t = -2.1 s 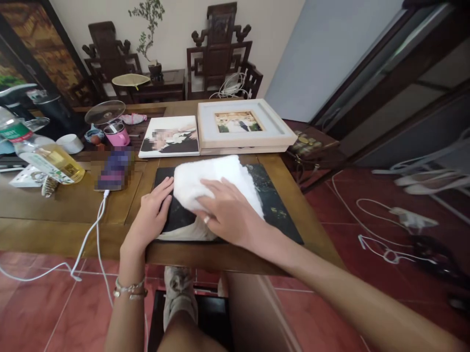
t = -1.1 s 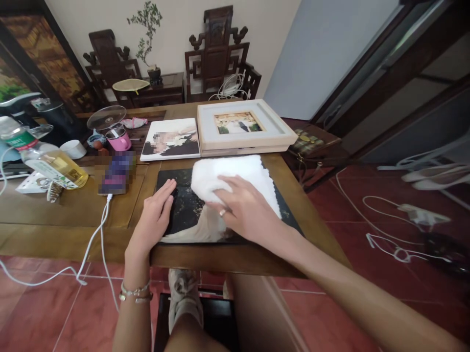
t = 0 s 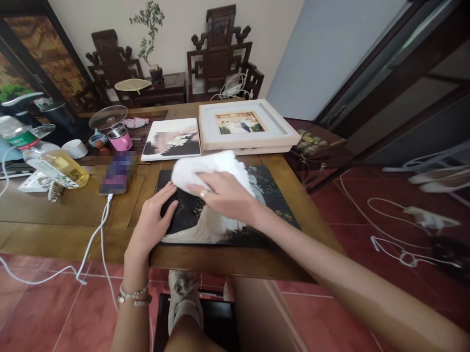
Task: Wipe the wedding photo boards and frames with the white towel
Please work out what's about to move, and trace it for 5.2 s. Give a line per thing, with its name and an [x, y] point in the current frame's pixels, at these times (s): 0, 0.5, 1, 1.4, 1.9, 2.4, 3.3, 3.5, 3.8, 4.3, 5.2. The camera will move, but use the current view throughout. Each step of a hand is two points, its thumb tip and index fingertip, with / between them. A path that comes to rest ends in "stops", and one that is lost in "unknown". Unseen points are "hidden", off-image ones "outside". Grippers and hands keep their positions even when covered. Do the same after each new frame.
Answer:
white towel: [211, 175] [205, 164] [276, 202] [269, 197] [260, 167] [283, 235] [299, 227] [297, 231] [269, 176] [281, 201] [255, 170]
right hand: [189, 185]/[192, 193] [187, 173]/[189, 182] [266, 232]/[267, 244] [259, 224]/[262, 235] [247, 178]/[259, 189] [279, 276]/[293, 301] [284, 267]/[298, 289] [287, 270]/[302, 290] [259, 196]/[271, 209] [268, 230]/[277, 243] [240, 188]/[242, 193]

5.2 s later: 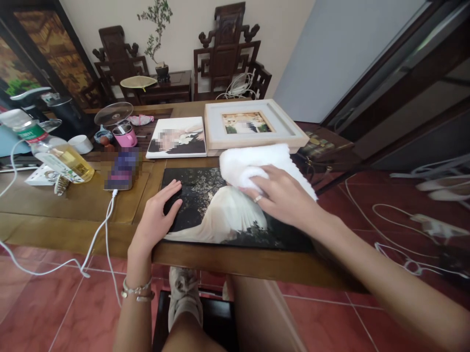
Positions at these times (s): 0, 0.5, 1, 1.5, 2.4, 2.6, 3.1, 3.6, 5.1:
white towel: [263, 169] [267, 218] [256, 167] [262, 244] [242, 222] [236, 224] [233, 171] [231, 228] [224, 167]
right hand: [246, 187]/[248, 192] [256, 250]/[254, 258] [239, 182]/[242, 186] [261, 289]/[265, 307] [232, 265]/[230, 272] [227, 265]/[219, 265] [214, 186]/[213, 185] [217, 271]/[212, 270] [206, 182]/[206, 181]

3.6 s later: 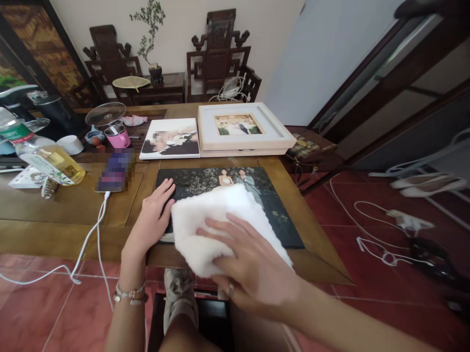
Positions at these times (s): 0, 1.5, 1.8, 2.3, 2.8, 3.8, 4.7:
white towel: [224, 228] [217, 169] [214, 192] [228, 200] [201, 207] [171, 170] [257, 169]
left hand: [174, 200]/[181, 185] [171, 199]/[178, 186] [169, 199]/[180, 186] [170, 199]/[179, 186] [154, 192]/[167, 175] [173, 199]/[182, 190] [173, 200]/[179, 187]
right hand: [211, 271]/[207, 270] [199, 183]/[200, 182] [190, 217]/[187, 213] [213, 226]/[206, 225] [189, 249]/[180, 248] [154, 174]/[158, 184] [251, 166]/[265, 181]

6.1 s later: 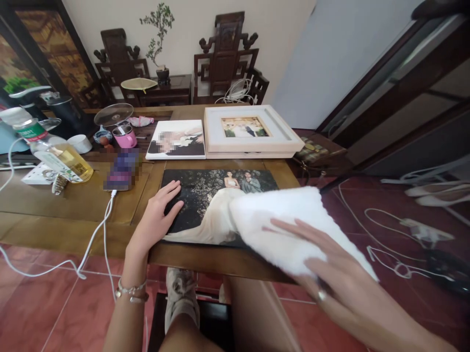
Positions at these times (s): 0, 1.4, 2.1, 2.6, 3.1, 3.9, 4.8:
white towel: [295, 229] [263, 192] [272, 240] [251, 170] [247, 227] [243, 192] [234, 175]
right hand: [293, 267]/[307, 286] [254, 214]/[266, 227] [264, 282]/[274, 302] [234, 183]/[244, 193] [241, 267]/[238, 276] [229, 214]/[228, 219] [217, 193]/[217, 192]

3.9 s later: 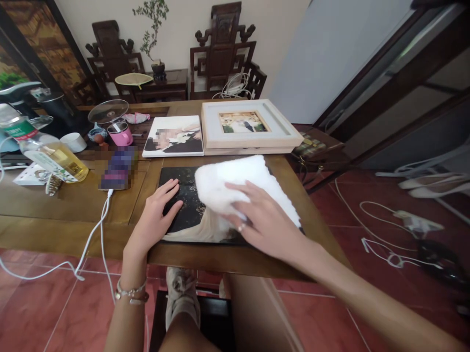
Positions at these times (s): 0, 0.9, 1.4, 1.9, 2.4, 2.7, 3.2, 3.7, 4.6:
white towel: [242, 190] [233, 172] [229, 215] [219, 169] [255, 217] [276, 190] [208, 196] [234, 209] [234, 165]
left hand: [182, 202]/[183, 186] [181, 199]/[181, 181] [178, 199]/[182, 184] [176, 199]/[183, 184] [176, 199]/[182, 184] [178, 199]/[181, 185] [167, 190]/[166, 169] [181, 199]/[184, 183] [180, 199]/[186, 185]
right hand: [228, 212]/[228, 218] [216, 191]/[215, 190] [222, 251]/[211, 249] [199, 184]/[201, 185] [253, 251]/[254, 261] [262, 206]/[278, 222] [187, 232]/[182, 232] [236, 244]/[229, 247] [222, 177]/[233, 189]

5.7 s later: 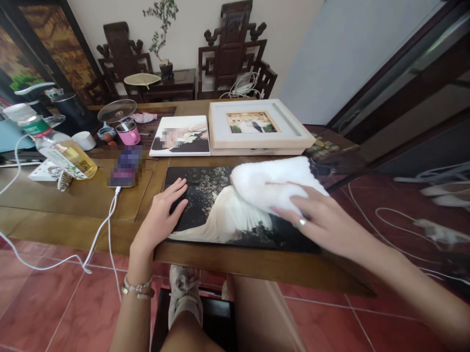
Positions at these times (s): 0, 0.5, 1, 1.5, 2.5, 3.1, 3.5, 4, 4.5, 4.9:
white towel: [278, 183] [278, 175] [274, 170] [270, 165] [266, 171] [288, 241] [263, 189] [258, 187] [260, 221] [246, 164]
right hand: [277, 209]/[297, 224] [279, 195]/[303, 209] unknown

